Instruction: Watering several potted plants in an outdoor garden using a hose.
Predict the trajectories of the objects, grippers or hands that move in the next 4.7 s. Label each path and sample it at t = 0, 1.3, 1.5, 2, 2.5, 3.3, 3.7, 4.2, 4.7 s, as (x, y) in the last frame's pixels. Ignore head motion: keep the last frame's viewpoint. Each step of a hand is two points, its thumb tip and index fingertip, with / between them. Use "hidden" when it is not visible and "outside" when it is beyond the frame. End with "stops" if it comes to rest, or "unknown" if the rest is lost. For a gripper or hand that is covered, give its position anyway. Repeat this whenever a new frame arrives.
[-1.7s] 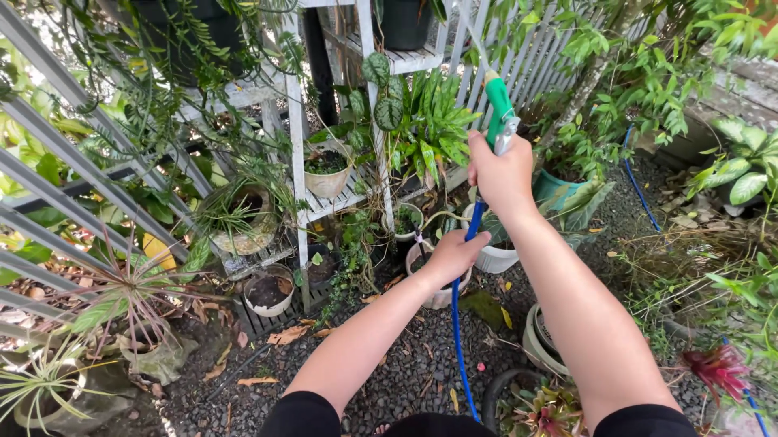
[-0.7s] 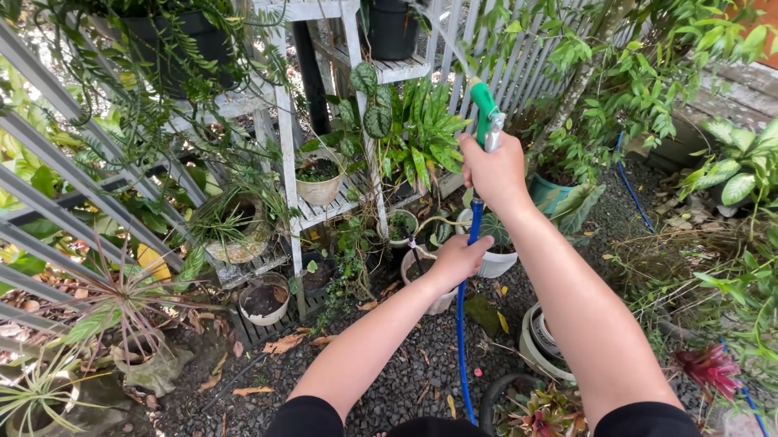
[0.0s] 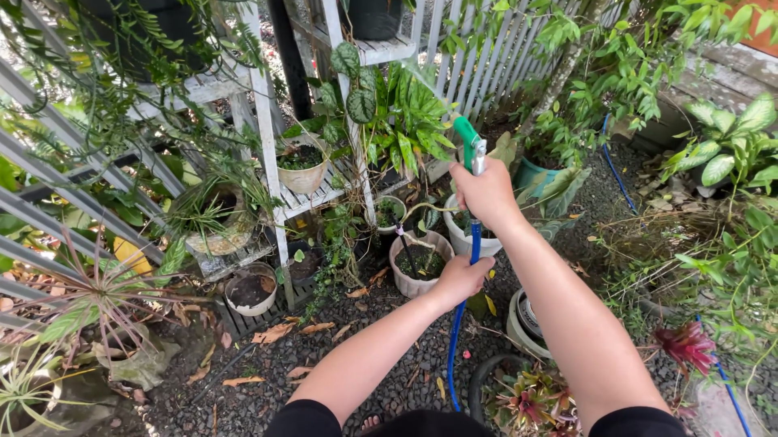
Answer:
blue garden hose with green spray nozzle: (472, 146) (453, 226) (450, 224) (448, 220) (442, 218) (424, 215) (427, 223) (475, 270) (511, 296)
left hand: (492, 259)/(477, 281) (475, 323)/(471, 339) (473, 319)/(468, 334) (470, 316)/(466, 333) (466, 314)/(462, 330) (448, 304)/(434, 317) (447, 316)/(444, 331) (464, 363)/(457, 374) (486, 386)/(475, 399)
right hand: (455, 170)/(456, 186) (440, 240)/(445, 249) (439, 239)/(441, 250) (437, 238)/(439, 248) (432, 235)/(433, 246) (415, 227)/(423, 240) (416, 240)/(424, 245) (465, 282)/(465, 291) (496, 304)/(493, 316)

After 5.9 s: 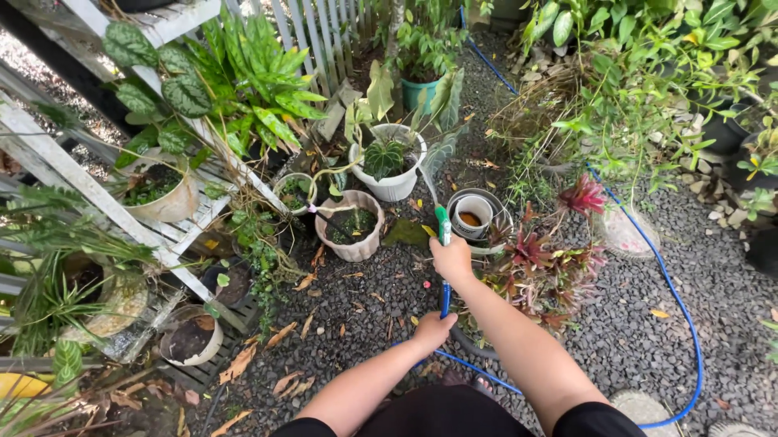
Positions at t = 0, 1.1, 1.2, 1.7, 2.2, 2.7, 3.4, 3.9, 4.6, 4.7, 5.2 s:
blue garden hose with green spray nozzle: (442, 225) (450, 235) (451, 234) (461, 229) (462, 227) (457, 227) (454, 229) (460, 228) stops
left hand: (455, 314)/(448, 329) (481, 325)/(480, 337) (480, 323)/(478, 337) (481, 322)/(478, 336) (480, 319)/(478, 334) (477, 318)/(474, 333) (474, 316)/(466, 334) (481, 318)/(469, 330) stops
right hand: (432, 240)/(434, 250) (444, 255)/(448, 265) (444, 255)/(448, 266) (451, 249)/(454, 261) (452, 247)/(454, 258) (450, 246)/(451, 257) (446, 245)/(453, 258) (453, 244)/(462, 255) stops

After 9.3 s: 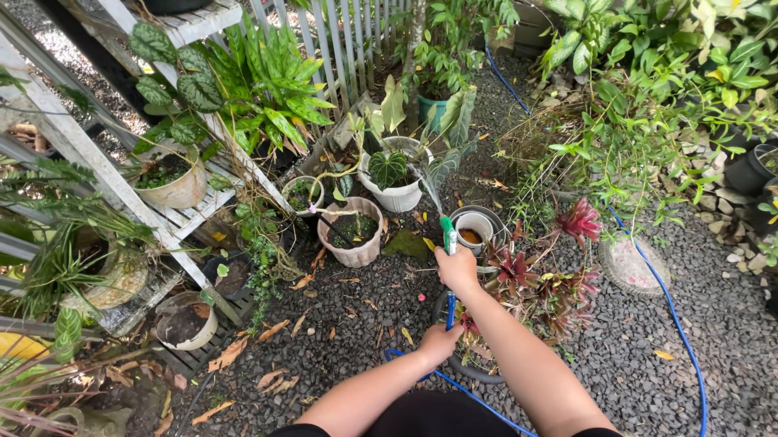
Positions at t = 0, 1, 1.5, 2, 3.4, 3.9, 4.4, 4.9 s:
blue garden hose with green spray nozzle: (449, 235) (393, 273) (377, 264) (377, 261) (395, 285) (402, 302) (405, 322) (416, 337)
left hand: (461, 323)/(454, 339) (428, 354)/(426, 374) (417, 343)/(417, 358) (438, 340)/(437, 356) (448, 364)/(450, 379) (473, 377)/(473, 399) (392, 360)/(384, 346) (444, 347)/(434, 358)
right hand: (438, 248)/(446, 261) (386, 288)/(391, 295) (370, 282)/(376, 288) (377, 283)/(381, 287) (393, 309)/(398, 314) (404, 323)/(408, 328) (406, 351)/(413, 348) (419, 384)/(417, 360)

